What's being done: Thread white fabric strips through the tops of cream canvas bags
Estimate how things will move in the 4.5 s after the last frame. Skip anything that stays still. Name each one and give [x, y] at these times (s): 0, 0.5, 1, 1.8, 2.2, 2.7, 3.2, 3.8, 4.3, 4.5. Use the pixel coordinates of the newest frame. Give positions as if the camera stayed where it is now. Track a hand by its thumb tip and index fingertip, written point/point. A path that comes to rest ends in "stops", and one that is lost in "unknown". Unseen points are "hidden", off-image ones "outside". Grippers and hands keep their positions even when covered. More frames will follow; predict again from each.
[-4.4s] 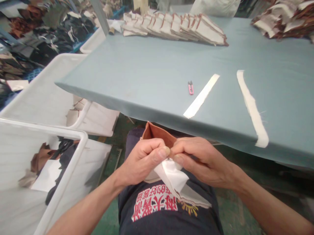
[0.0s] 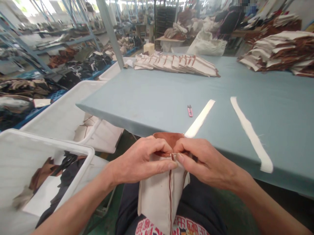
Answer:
cream canvas bag with brown lining: [161, 191] [166, 192] [171, 187] [166, 190] [160, 193] [154, 196] [161, 188] [168, 191] [177, 190] [169, 190]
left hand: [176, 164]/[168, 164] [169, 156]/[168, 164] [171, 153]/[169, 161] [164, 158]/[166, 163] [160, 160]/[165, 164] [164, 166]/[161, 175] [173, 167]/[163, 177] [173, 166]/[151, 168] [164, 162]/[162, 169] [166, 169]/[161, 172]
right hand: [178, 155]/[181, 164] [176, 154]/[180, 163] [180, 154]/[182, 160] [179, 162]/[181, 165] [173, 163]/[175, 167] [170, 168]/[173, 177] [178, 168]/[187, 174] [174, 165]/[190, 174] [184, 151]/[185, 161] [177, 149]/[178, 157]

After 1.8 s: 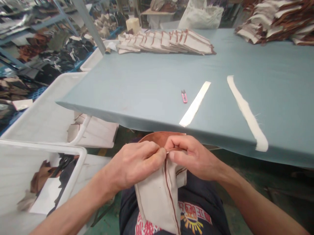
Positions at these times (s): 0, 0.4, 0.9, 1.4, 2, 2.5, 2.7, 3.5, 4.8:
cream canvas bag with brown lining: [159, 189] [153, 193] [145, 199] [151, 192] [159, 194] [171, 187] [163, 188] [153, 198] [173, 200]
left hand: [156, 154]/[159, 159] [151, 157]/[157, 160] [154, 164]/[152, 174] [163, 168]/[153, 180] [164, 164]/[140, 169] [153, 161]/[152, 169] [156, 170]/[152, 172] [154, 167]/[152, 174] [162, 159]/[160, 173]
right hand: [172, 157]/[174, 160] [165, 159]/[168, 162] [162, 165]/[166, 174] [170, 166]/[181, 171] [164, 166]/[184, 170] [177, 143]/[180, 153] [170, 141]/[172, 150] [153, 168]/[162, 164] [170, 159]/[170, 165]

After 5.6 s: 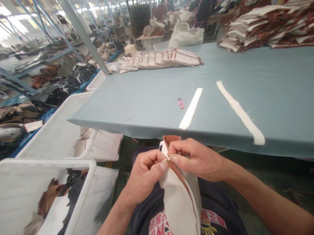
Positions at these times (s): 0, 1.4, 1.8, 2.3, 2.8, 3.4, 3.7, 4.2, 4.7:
cream canvas bag with brown lining: [181, 195] outside [195, 230] [166, 177] [169, 167] [166, 151] [174, 158] [177, 149] [178, 148]
left hand: [170, 160]/[163, 172] [169, 195]/[163, 205] [178, 183]/[163, 203] [154, 154]/[158, 168] [166, 159]/[172, 170] [176, 153]/[176, 164] [174, 145]/[177, 154] [172, 133]/[172, 144] [176, 132]/[177, 131]
right hand: [170, 158]/[178, 167] [174, 186]/[177, 195] [178, 175]/[180, 184] [162, 158]/[164, 158] [175, 166]/[175, 168] [174, 158]/[187, 169] [180, 158]/[188, 165] [181, 130]/[182, 127] [185, 123]/[185, 127]

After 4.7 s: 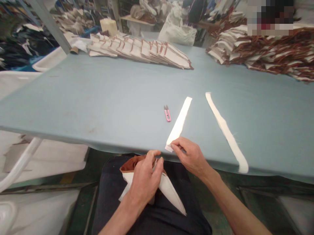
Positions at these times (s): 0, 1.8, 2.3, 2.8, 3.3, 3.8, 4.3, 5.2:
cream canvas bag with brown lining: [161, 185] [141, 159] [139, 168] [176, 209] outside outside outside outside
white fabric strip: [180, 123] [204, 77] [228, 59] [225, 189] [196, 199] [149, 213] [174, 180] [150, 230]
left hand: [160, 159]/[161, 155] [163, 154]/[166, 144] [173, 161]/[173, 148] [237, 218]/[219, 163] outside [180, 213]/[184, 221] unknown
right hand: [172, 145]/[172, 151] [220, 39]/[221, 51] outside unknown

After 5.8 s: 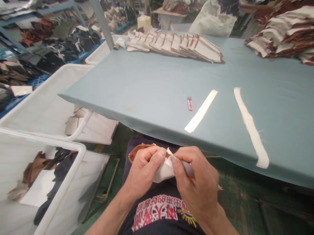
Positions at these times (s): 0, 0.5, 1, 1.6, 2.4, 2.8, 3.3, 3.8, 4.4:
cream canvas bag with brown lining: [163, 168] [160, 169] [156, 159] [168, 174] [160, 200] [161, 200] [170, 197] [164, 204] [179, 198]
white fabric strip: [168, 170] [164, 170] [172, 168] [177, 188] [171, 218] [175, 213] [179, 206] [177, 218] [186, 218]
left hand: [167, 149]/[160, 168] [162, 151]/[162, 167] [169, 161]/[170, 169] [164, 160]/[164, 168] [150, 179]/[152, 185] [148, 171]/[155, 177] [157, 177]/[170, 177] [159, 176]/[146, 185] [180, 175]/[155, 188]
right hand: [177, 156]/[175, 162] [173, 154]/[172, 161] [174, 157]/[176, 164] [166, 151]/[165, 157] [154, 177]/[173, 175] [160, 171]/[169, 176] [168, 173]/[171, 174] [177, 181]/[174, 190] [176, 174]/[189, 185]

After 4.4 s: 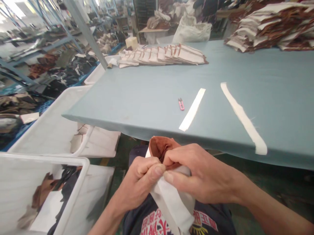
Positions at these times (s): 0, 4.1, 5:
left hand: [166, 167]/[148, 184] [145, 113]/[146, 113] [128, 73]/[130, 76]

